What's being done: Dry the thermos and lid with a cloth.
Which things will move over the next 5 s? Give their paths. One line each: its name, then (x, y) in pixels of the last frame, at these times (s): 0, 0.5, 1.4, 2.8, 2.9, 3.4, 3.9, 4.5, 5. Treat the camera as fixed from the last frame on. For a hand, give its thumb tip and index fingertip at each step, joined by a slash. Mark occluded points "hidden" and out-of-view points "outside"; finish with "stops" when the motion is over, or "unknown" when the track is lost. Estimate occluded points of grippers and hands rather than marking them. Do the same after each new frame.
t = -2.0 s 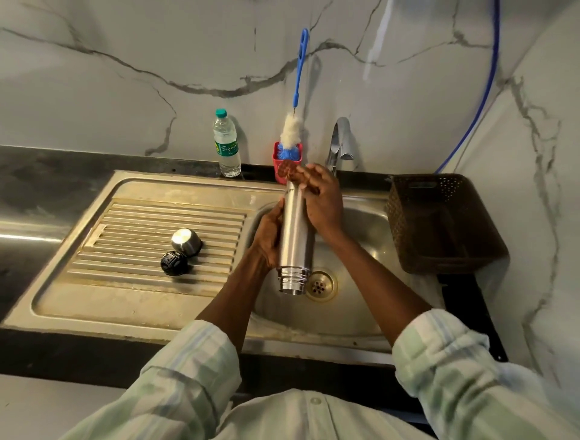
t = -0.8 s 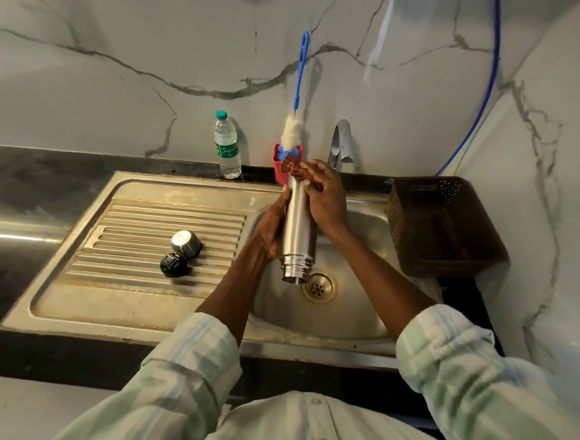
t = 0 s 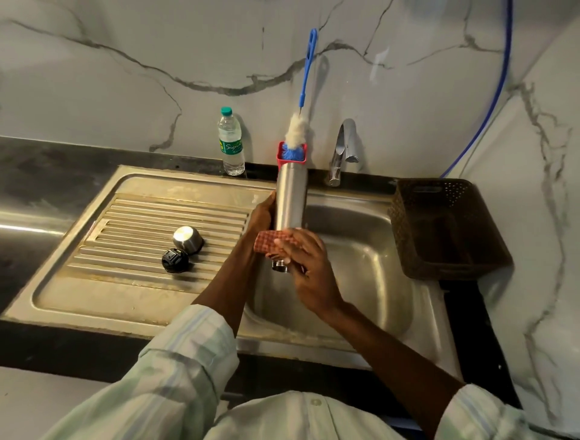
stainless steel thermos: (291, 217) (292, 217) (299, 224) (306, 218) (304, 218) (308, 214) (295, 217) (295, 222) (286, 211)
red checkered cloth: (280, 218) (284, 207) (298, 180) (301, 155) (295, 167) (300, 157) (291, 180) (288, 194) (280, 227)

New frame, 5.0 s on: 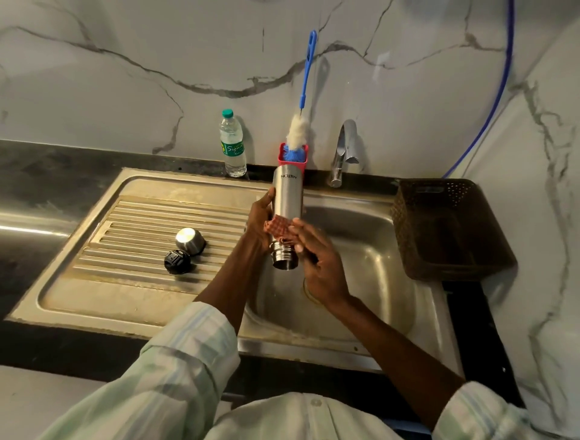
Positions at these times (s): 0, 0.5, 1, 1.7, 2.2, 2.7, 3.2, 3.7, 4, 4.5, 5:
stainless steel thermos: (287, 212) (289, 214) (275, 209) (274, 205) (290, 207) (289, 198) (274, 194) (279, 193) (284, 191) (289, 188) (296, 187)
red checkered cloth: (280, 229) (291, 194) (310, 225) (307, 258) (307, 213) (290, 207) (291, 211) (305, 205) (294, 199) stops
left hand: (278, 187)/(294, 204) (286, 186)/(299, 194) (261, 183)/(275, 196) (268, 184)/(270, 195) (295, 186)/(299, 202) (287, 184)/(297, 198) (281, 182)/(280, 197) (287, 181)/(286, 193) (292, 174)/(299, 191) (287, 172)/(301, 188) (288, 177)/(302, 190)
right hand: (297, 245)/(292, 223) (304, 206)/(299, 189) (315, 229)/(313, 214) (317, 230)/(307, 230) (312, 230)/(314, 207) (299, 227)/(300, 206) (303, 229)/(300, 208) (314, 219)/(315, 205) (307, 216)/(307, 198) (302, 218)/(302, 197) (301, 220)/(301, 198)

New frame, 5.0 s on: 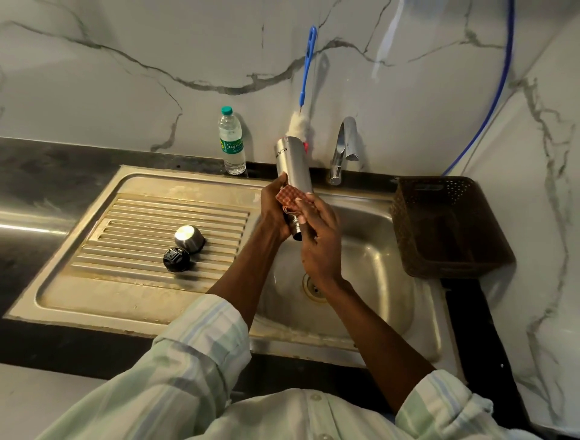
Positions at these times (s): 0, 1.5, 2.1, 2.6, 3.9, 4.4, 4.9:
stainless steel thermos: (295, 184) (294, 182) (287, 185) (289, 184) (286, 181) (289, 182) (277, 185)
red checkered cloth: (291, 199) (320, 209) (290, 205) (302, 196) (319, 211) (318, 218) (314, 240)
left hand: (287, 175)/(302, 188) (286, 165)/(303, 179) (289, 170)/(299, 186) (290, 168)/(303, 183) (294, 168)/(299, 182) (296, 167)/(298, 180) (289, 181)/(277, 187)
right hand: (301, 217)/(301, 195) (324, 213)/(326, 197) (303, 228)/(297, 202) (313, 215)/(312, 194) (325, 208)/(326, 192) (324, 212)/(328, 197) (321, 236)/(312, 231)

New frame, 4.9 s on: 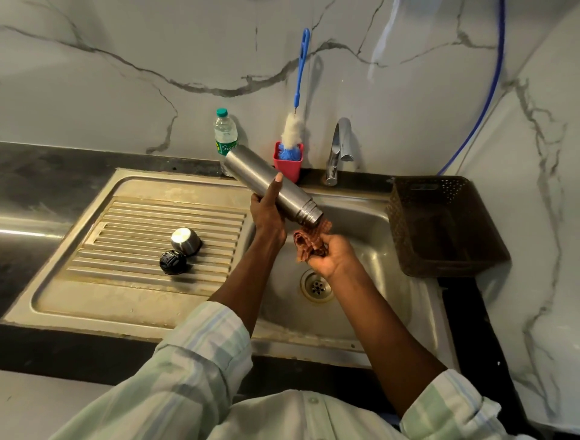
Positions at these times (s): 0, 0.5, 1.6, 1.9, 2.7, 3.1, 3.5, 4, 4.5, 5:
stainless steel thermos: (273, 186) (291, 222) (295, 233) (298, 237) (290, 217) (268, 207) (273, 211) (274, 201) (301, 236) (302, 240)
red checkered cloth: (311, 240) (301, 181) (321, 209) (330, 203) (312, 224) (301, 215) (300, 205) (312, 252) (315, 189) (309, 193)
left hand: (285, 182)/(273, 188) (303, 240)/(287, 208) (301, 251)/(303, 214) (303, 260)/(293, 226) (285, 190)/(292, 199) (272, 183)/(259, 194) (276, 188)/(263, 199) (265, 180)/(251, 190) (312, 217)/(298, 205) (323, 246)/(311, 211)
right hand: (318, 237)/(308, 231) (315, 202)/(312, 179) (328, 206)/(324, 207) (335, 200)/(328, 190) (306, 211)/(299, 207) (307, 225)/(306, 209) (311, 223)/(307, 205) (314, 236)/(296, 236) (318, 195)/(312, 188) (326, 195)/(320, 184)

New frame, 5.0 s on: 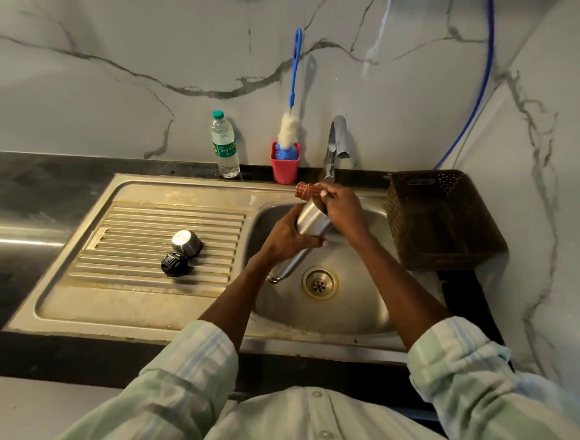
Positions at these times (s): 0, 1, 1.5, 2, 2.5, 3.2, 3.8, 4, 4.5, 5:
stainless steel thermos: (302, 238) (252, 209) (176, 182) (175, 180) (148, 183) (157, 192) (150, 194) stops
red checkered cloth: (307, 191) (293, 243) (237, 221) (227, 218) (219, 213) (212, 215) (214, 227) (215, 230) (245, 214) (299, 210)
steel cup-shaped thermos lid: (186, 243) (186, 243) (186, 243) (186, 243) (186, 243) (186, 243) (186, 243) (186, 243) (218, 230) (294, 232)
left hand: (322, 243)/(310, 209) (269, 204)/(239, 187) (191, 175)/(162, 159) (190, 176)/(163, 160) (120, 182)/(141, 197) (152, 198)/(173, 208) (142, 212)/(160, 225) (194, 228)/(172, 237) (216, 225)/(218, 223) (291, 226)/(297, 225)
right hand: (324, 193)/(318, 182) (289, 229)/(282, 228) (241, 215)/(233, 214) (221, 215)/(224, 211) (218, 208)/(215, 202) (209, 211)/(209, 206) (216, 215)/(208, 217) (227, 220)/(212, 219) (244, 225)/(250, 209) (306, 234)/(305, 219)

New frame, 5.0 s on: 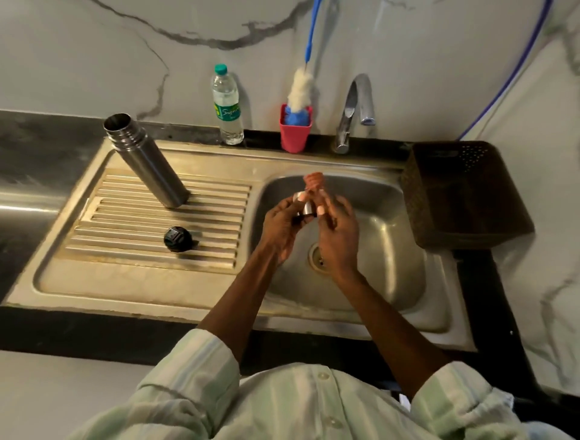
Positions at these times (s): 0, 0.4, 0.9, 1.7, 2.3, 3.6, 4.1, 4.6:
red checkered cloth: (314, 184) (326, 182) (330, 181) (324, 175) (337, 209) (347, 209) (336, 210) (326, 150)
steel cup-shaped thermos lid: (307, 207) (325, 209) (328, 207) (324, 205) (330, 194) (330, 179) (333, 176) (325, 190)
left hand: (304, 201)/(311, 200) (326, 201)/(338, 200) (321, 194)/(323, 212) (324, 200)/(334, 204) (327, 190)/(334, 187) (336, 184)/(334, 177) (344, 188)/(336, 163) (332, 175)/(337, 174)
right hand: (322, 211)/(321, 193) (333, 208)/(333, 186) (341, 198)/(340, 181) (332, 191)/(332, 176) (345, 177)/(329, 183) (338, 175)/(334, 174) (352, 166)/(321, 171) (339, 165)/(338, 153)

